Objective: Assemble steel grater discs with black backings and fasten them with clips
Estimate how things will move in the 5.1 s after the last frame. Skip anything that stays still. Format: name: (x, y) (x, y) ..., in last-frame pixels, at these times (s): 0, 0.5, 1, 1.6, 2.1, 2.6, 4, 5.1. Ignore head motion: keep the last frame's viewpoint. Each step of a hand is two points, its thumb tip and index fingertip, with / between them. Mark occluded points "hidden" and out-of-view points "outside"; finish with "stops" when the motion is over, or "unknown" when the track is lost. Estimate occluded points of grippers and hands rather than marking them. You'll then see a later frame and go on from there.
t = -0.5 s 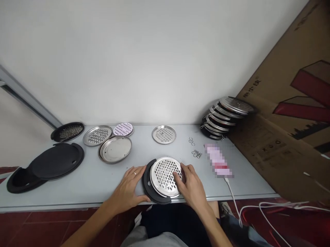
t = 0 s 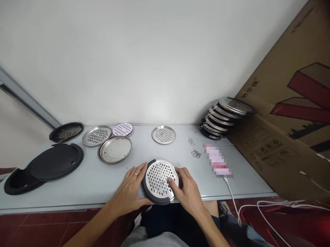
round black plastic backing: (157, 187) (160, 190) (161, 175) (154, 172) stops
small metal clip: (196, 154) (196, 154) (196, 154) (196, 154) (198, 158) (198, 158) (166, 170) (175, 168)
small wire ring clip: (191, 143) (191, 143) (191, 143) (191, 143) (191, 143) hidden (164, 170) (173, 173)
left hand: (152, 202)/(150, 166) (150, 189)/(156, 178) (148, 172)/(145, 165) (147, 191)/(152, 174) (184, 152)/(188, 148) unknown
right hand: (171, 177)/(172, 170) (182, 184)/(177, 176) (174, 173)/(171, 167) (198, 156)/(194, 151) (197, 158)/(195, 154) (197, 157)/(193, 157) (168, 171)/(168, 176) (175, 169)/(175, 170)

